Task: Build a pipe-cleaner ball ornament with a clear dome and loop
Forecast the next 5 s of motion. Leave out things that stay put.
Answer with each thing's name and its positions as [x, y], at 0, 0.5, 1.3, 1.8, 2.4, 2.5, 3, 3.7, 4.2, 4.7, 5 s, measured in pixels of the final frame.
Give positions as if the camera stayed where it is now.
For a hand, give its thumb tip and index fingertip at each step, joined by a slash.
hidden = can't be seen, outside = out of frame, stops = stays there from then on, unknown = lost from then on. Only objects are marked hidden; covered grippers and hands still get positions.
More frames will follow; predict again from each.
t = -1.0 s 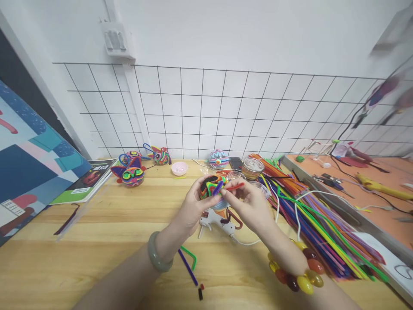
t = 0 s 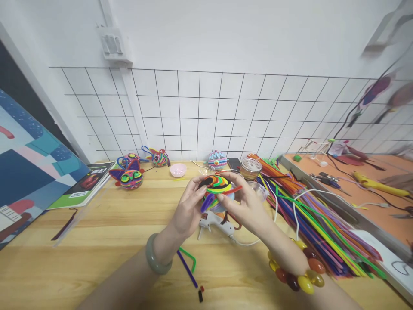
multicolored pipe-cleaner ball ornament with purple loop: [218, 190] [220, 190] [215, 194] [216, 194] [219, 199] [220, 199] [215, 199] [210, 209] [211, 214] [223, 223] [215, 222]
short red pipe-cleaner piece: [234, 190] [235, 191] hidden hidden hidden hidden [235, 191] [230, 204] [231, 204] [239, 200] [234, 205]
left hand: [206, 187]/[207, 178] [208, 184]/[212, 178] [206, 203]/[209, 206] [189, 184]/[190, 185] [175, 174]/[175, 183] [176, 175]/[175, 187] [191, 183]/[191, 181] [197, 189]/[195, 176] [189, 188]/[196, 190] [210, 195]/[208, 175] [215, 206]/[219, 185]
right hand: [218, 194]/[219, 175] [219, 195]/[218, 175] [212, 201]/[215, 180] [214, 200]/[217, 178] [227, 188]/[217, 181] [228, 187]/[217, 180] [218, 196]/[218, 178] [212, 216]/[211, 184] [216, 219]/[210, 186] [235, 214]/[211, 189] [223, 225]/[209, 188]

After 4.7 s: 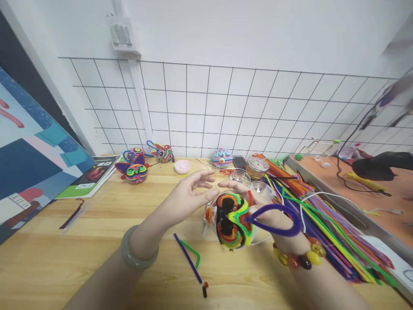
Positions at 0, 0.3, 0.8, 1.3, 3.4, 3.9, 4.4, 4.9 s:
multicolored pipe-cleaner ball ornament with purple loop: [233, 220] [224, 219] [226, 217] [229, 214] [260, 218] [246, 220] [235, 222] [226, 223]
short red pipe-cleaner piece: [250, 199] [245, 203] [243, 200] [244, 195] hidden hidden hidden [240, 205]
left hand: [219, 192]/[217, 172] [225, 203]/[229, 182] [231, 218]/[230, 182] [227, 222]/[234, 197] [249, 234]/[255, 236] [194, 169]/[192, 174] [188, 165]/[175, 148] [218, 204]/[217, 174]
right hand: [246, 213]/[219, 186] [233, 223]/[218, 185] [235, 215]/[218, 185] [234, 207]/[217, 183] unknown

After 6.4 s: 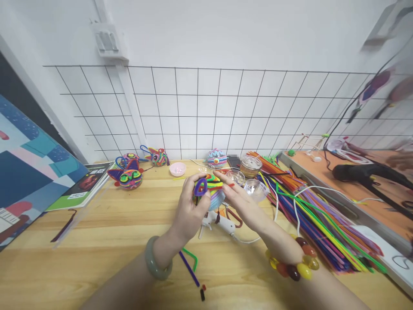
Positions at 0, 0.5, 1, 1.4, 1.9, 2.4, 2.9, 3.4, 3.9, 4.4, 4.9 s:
multicolored pipe-cleaner ball ornament with purple loop: [210, 191] [178, 170] [196, 180] [200, 183] [208, 190] [209, 192] [212, 194] [211, 195] [210, 195] [215, 197] [229, 209]
red-handled scissors: [230, 214] [230, 210] [241, 198] [233, 213] [229, 217] [230, 214] [229, 217] [228, 217] [233, 212] [251, 222] hidden
short red pipe-cleaner piece: [228, 184] [188, 160] [211, 172] [217, 178] [228, 187] [228, 187] [231, 195] [231, 197] [233, 199] [235, 200] hidden
left hand: [208, 190]/[206, 176] [173, 168]/[170, 156] [193, 179]/[190, 166] [202, 185]/[198, 169] [212, 192]/[206, 177] [213, 195]/[207, 177] [214, 197]/[210, 180] [213, 197]/[208, 181] [211, 194]/[207, 180] [214, 189]/[213, 182] [236, 216]/[228, 190]
right hand: [223, 184]/[213, 171] [236, 204]/[235, 202] [241, 205]/[237, 196] [229, 223]/[227, 201] [229, 218]/[226, 202] [231, 214]/[227, 200] [230, 213]/[225, 202] [227, 213]/[224, 204] [232, 209]/[228, 204] [253, 219]/[253, 227] [240, 202]/[232, 189]

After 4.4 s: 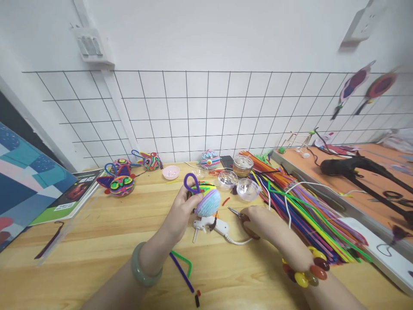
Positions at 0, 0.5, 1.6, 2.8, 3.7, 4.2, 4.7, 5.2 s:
multicolored pipe-cleaner ball ornament with purple loop: [206, 200] [220, 211] [223, 197] [233, 211] [229, 212] [232, 205] [227, 201] [222, 207]
left hand: [204, 192]/[204, 185] [226, 218]/[219, 192] [217, 198]/[211, 192] [238, 233]/[230, 197] [215, 203]/[218, 204] [163, 175]/[165, 185] [184, 197]/[189, 187] [220, 216]/[226, 213]
right hand: [246, 218]/[247, 226] [229, 204]/[223, 190] [237, 195]/[228, 180] [252, 192]/[220, 194] [241, 200]/[219, 196] [248, 192]/[224, 198] [242, 195]/[223, 194] [233, 202]/[221, 196]

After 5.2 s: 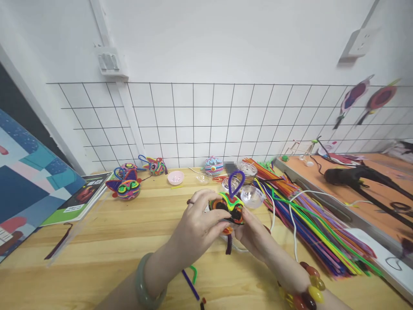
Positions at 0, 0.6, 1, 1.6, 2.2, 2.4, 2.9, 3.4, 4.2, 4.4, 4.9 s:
multicolored pipe-cleaner ball ornament with purple loop: [228, 213] [238, 199] [237, 202] [227, 210] [197, 185] [187, 180] [217, 200] [222, 206] [185, 179] [179, 175] [183, 177]
left hand: [226, 221]/[232, 219] [196, 195]/[197, 191] [189, 203]/[198, 190] [227, 219]/[219, 188] [189, 179]/[200, 179] [174, 173]/[194, 175] [201, 188]/[225, 197] [208, 194]/[227, 203] [173, 171]/[190, 171] [167, 168]/[182, 167] [169, 169]/[184, 168]
right hand: [239, 209]/[227, 202] [254, 190]/[233, 198] [251, 192]/[229, 197] [241, 199]/[221, 205] [248, 194]/[243, 191] [243, 198]/[241, 195] [224, 223]/[225, 231] [227, 225]/[227, 230] [235, 207]/[238, 219] [230, 213]/[227, 210] [243, 199]/[251, 215]

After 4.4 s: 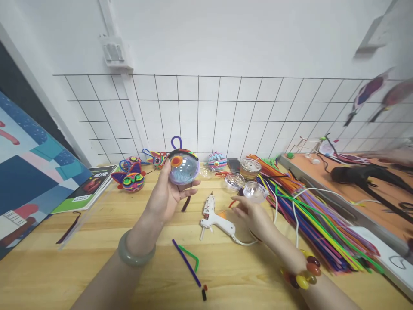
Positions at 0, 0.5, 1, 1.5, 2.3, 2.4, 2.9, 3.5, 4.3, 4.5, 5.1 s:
multicolored pipe-cleaner ball ornament with purple loop: [183, 168] [188, 169] [191, 171] [200, 177] [198, 179] [196, 178] [203, 182] [206, 185] [213, 191] stops
short green pipe cleaner: hidden hidden [283, 181] [281, 186] [241, 182] [229, 187] [227, 208] [213, 207] [216, 202] [218, 201] [219, 200]
left hand: [172, 160]/[186, 161] [174, 161]/[188, 161] [179, 162]/[192, 162] [201, 176]/[200, 168] [210, 187]/[191, 167] [207, 185]/[190, 167] [190, 171]/[208, 174] [197, 175]/[208, 172] [206, 182]/[212, 178] [213, 188]/[217, 179] [213, 190]/[218, 180]
right hand: [233, 207]/[230, 204] [246, 193]/[253, 209] [284, 189]/[280, 188] [282, 192]/[282, 194] [243, 194]/[239, 194] [232, 200]/[231, 203] [226, 217]/[233, 221] [219, 220]/[232, 237] [222, 199]/[237, 218] [224, 197]/[238, 215] [223, 208]/[231, 225]

